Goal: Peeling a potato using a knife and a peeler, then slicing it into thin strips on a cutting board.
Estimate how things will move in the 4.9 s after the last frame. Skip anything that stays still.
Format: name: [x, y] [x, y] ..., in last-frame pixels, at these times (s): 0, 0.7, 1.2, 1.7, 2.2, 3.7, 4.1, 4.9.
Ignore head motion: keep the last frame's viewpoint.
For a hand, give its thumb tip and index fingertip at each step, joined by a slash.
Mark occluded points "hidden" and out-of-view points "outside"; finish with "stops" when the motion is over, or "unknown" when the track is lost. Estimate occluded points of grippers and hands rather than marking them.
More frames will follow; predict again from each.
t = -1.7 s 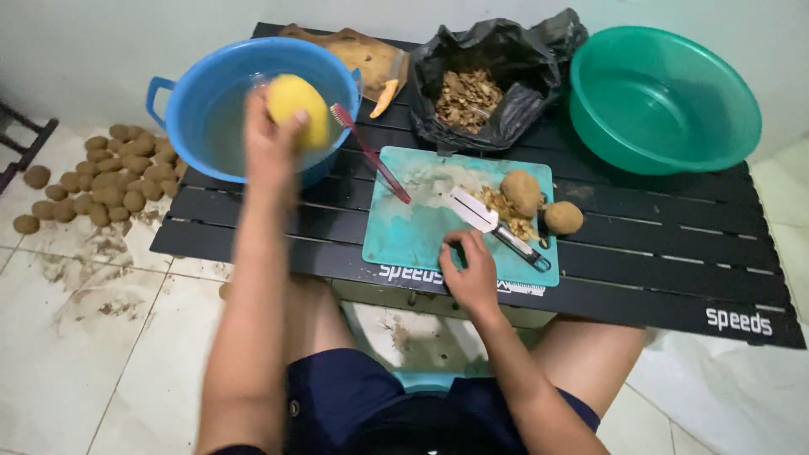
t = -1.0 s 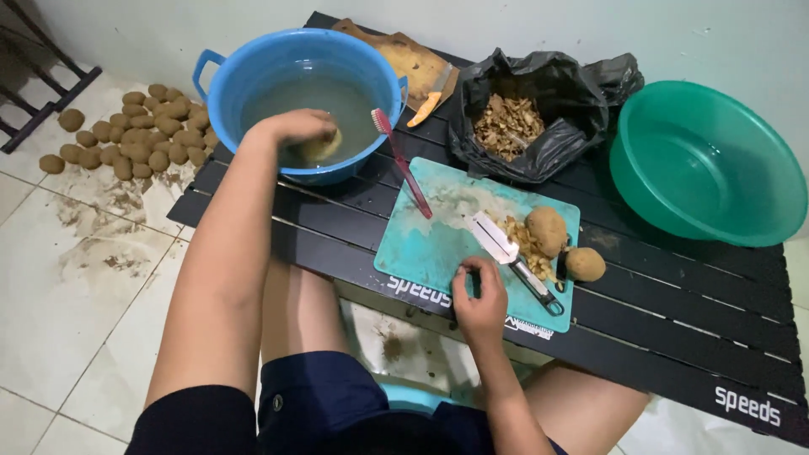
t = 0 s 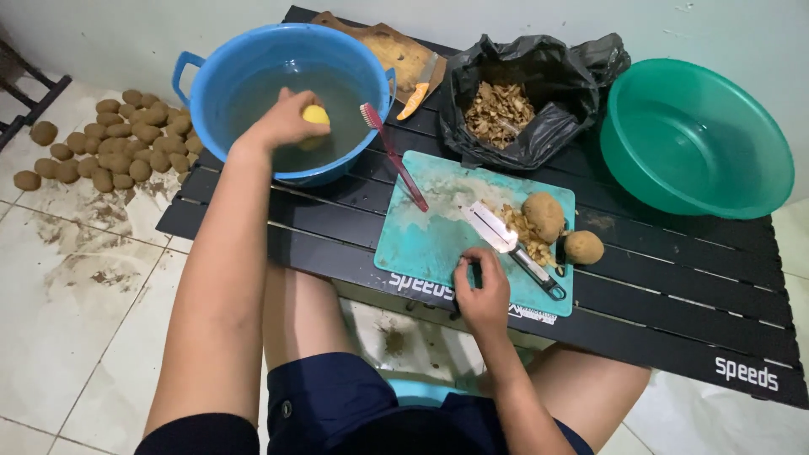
peeled yellow potato: [313, 121] [319, 134] [325, 113] [326, 111] [331, 64] [466, 236] [461, 232] [452, 243]
metal vegetable peeler: [514, 249] [514, 249] [514, 249] [514, 249] [517, 253] [619, 259] stops
left hand: [334, 130]/[319, 111] [308, 111]/[326, 112] [338, 126]/[341, 95] [330, 134]/[334, 87] [341, 87]/[331, 38] [474, 257]/[475, 214] [471, 252]/[463, 221] [455, 262]/[456, 229]
right hand: [464, 261]/[462, 256] [462, 267]/[465, 258] [448, 233]/[453, 219] [414, 216]/[427, 194] [524, 272]/[546, 254] [615, 282]/[640, 280] [433, 130]/[434, 108] [421, 117]/[433, 101]

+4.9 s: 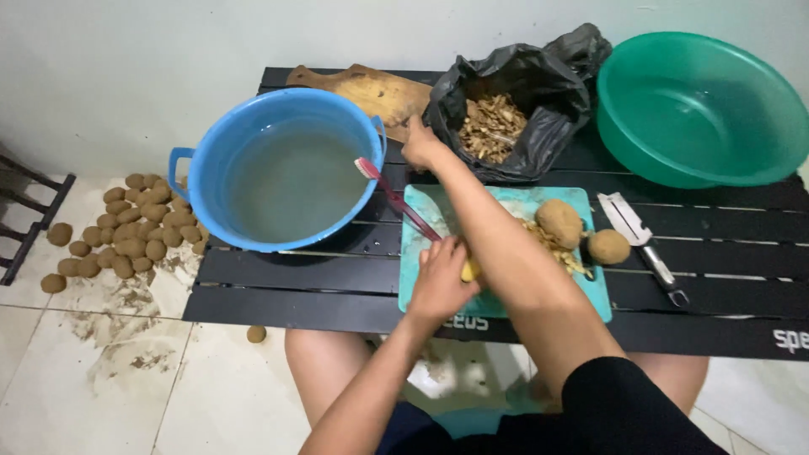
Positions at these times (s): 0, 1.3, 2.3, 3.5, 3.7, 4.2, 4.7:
peeled yellow potato: [468, 269] [475, 258] [479, 257] [477, 261] stops
left hand: [475, 289]/[468, 254] [480, 283]/[486, 247] [491, 276]/[485, 256] [493, 278]/[477, 258] [493, 278]/[478, 258] [488, 263]/[473, 249] [544, 203]/[538, 179]
right hand: [406, 146]/[415, 126] [529, 317]/[533, 299] [544, 313]/[538, 285] [529, 313]/[519, 286] [524, 310]/[514, 282] [521, 311]/[509, 280] [518, 322]/[515, 287]

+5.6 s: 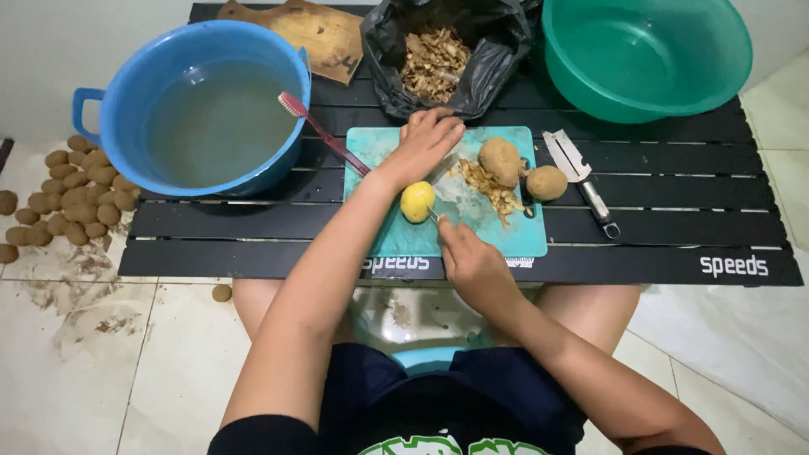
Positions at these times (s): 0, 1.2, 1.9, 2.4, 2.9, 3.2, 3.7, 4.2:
peeled yellow potato: [417, 201] hidden [400, 214] [392, 219] [392, 219] [392, 219] [409, 223] [410, 219]
peeled potato half: hidden hidden hidden [381, 181] [411, 149] [400, 151] stops
orange-handled knife: [437, 216] [469, 268] [468, 240] [465, 234] [473, 235] [472, 233] [476, 233] [460, 238]
left hand: [461, 129]/[462, 126] [450, 198]/[452, 177] [409, 223]/[407, 196] [393, 197]/[373, 169] [408, 167]/[411, 141] [405, 213]/[401, 179] [406, 236]/[404, 215] [414, 238]/[401, 202]
right hand: [445, 241]/[434, 215] [478, 288]/[477, 268] [479, 257]/[481, 245] [476, 248]/[475, 238] [486, 248]/[482, 239] [487, 249]/[484, 238] [490, 248]/[485, 238] [473, 253]/[469, 244]

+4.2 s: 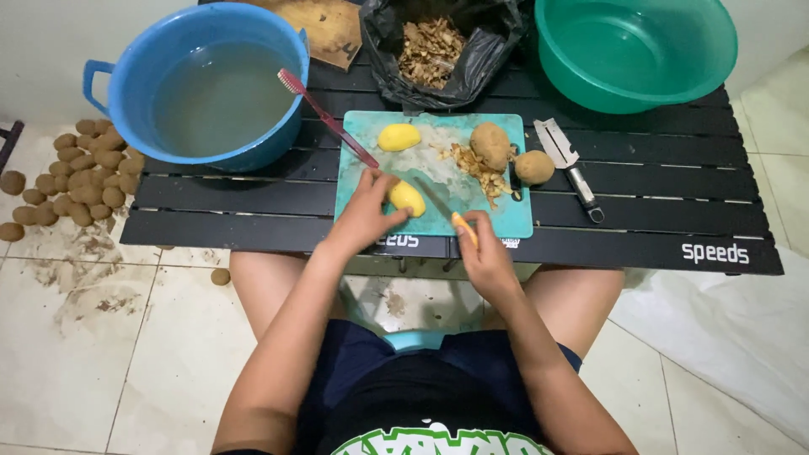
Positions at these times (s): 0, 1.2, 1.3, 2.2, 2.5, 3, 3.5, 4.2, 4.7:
peeled yellow potato: [406, 197] [424, 191] [424, 190] [419, 183] [423, 187] stops
orange-handled knife: [453, 216] [449, 206] [448, 206] [446, 208] [447, 210] [471, 239] [480, 242] [449, 213] [447, 210]
left hand: [409, 215]/[397, 182] [431, 209]/[416, 178] [431, 209]/[416, 178] [431, 202]/[413, 171] [434, 208]/[417, 175] [435, 208]/[417, 174] [430, 206]/[415, 179] stops
right hand: [465, 231]/[462, 222] [454, 220]/[458, 210] [453, 219]/[457, 210] [445, 221]/[455, 229] [444, 223]/[455, 229] [468, 251]/[478, 266] [483, 251]/[490, 270] [450, 226]/[459, 232] [449, 224]/[457, 230]

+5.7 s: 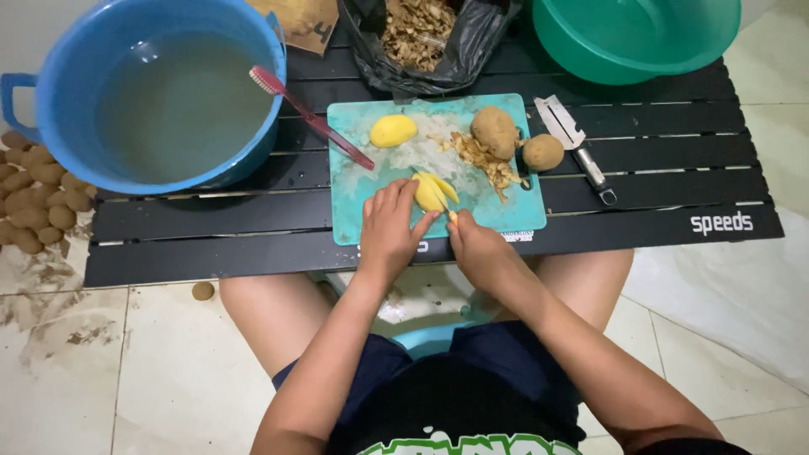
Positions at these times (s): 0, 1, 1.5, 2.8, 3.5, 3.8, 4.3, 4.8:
orange-handled knife: [450, 212] [517, 242] [466, 230] [459, 222] [455, 219] [450, 217] [493, 265] [499, 248]
left hand: [441, 215]/[417, 184] [424, 210]/[417, 197] [422, 209]/[418, 200] [422, 208]/[418, 196] [428, 210]/[417, 194] [426, 210]/[416, 194] stops
right hand: [453, 226]/[461, 225] [525, 261]/[523, 273] [468, 247]/[478, 254] [461, 234]/[473, 239] [462, 240]/[467, 233] [452, 233]/[460, 227] [499, 283]/[508, 292] [498, 259]/[510, 281]

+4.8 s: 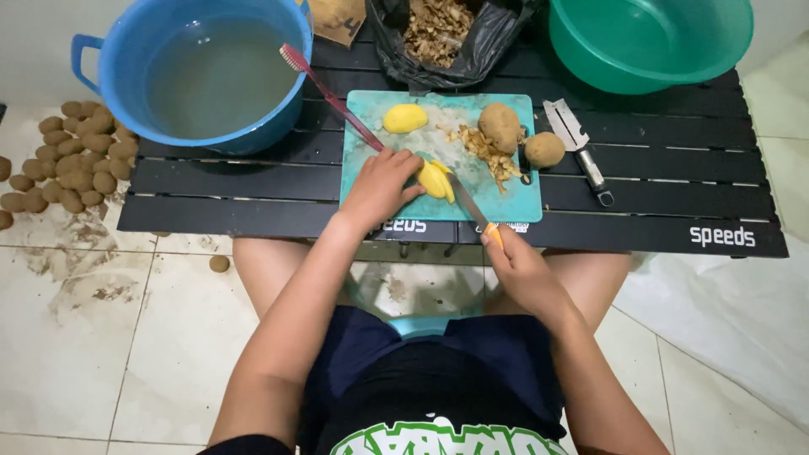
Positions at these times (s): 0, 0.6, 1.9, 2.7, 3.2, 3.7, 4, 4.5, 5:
orange-handled knife: [485, 225] [471, 225] [460, 213] [445, 207] [443, 211] [438, 213] [437, 215] [459, 234] [487, 234]
yellow potato slice: hidden hidden [399, 189] [414, 187] [415, 187] [414, 185] [414, 184] [408, 183] [401, 187]
left hand: [419, 192]/[420, 171] [419, 198]/[420, 172] [403, 197]/[387, 192] [415, 202]/[406, 190] [417, 202]/[411, 190] [418, 200]/[411, 190] [421, 201]/[411, 192] [407, 202]/[393, 180] [397, 200]/[387, 185]
right hand: [483, 234]/[494, 257] [473, 240]/[481, 252] [460, 224]/[469, 236] [446, 224]/[453, 229] [447, 229]/[452, 233] [439, 230]/[447, 231] [437, 229]/[445, 233] [460, 258]/[466, 261] [490, 244]/[492, 261]

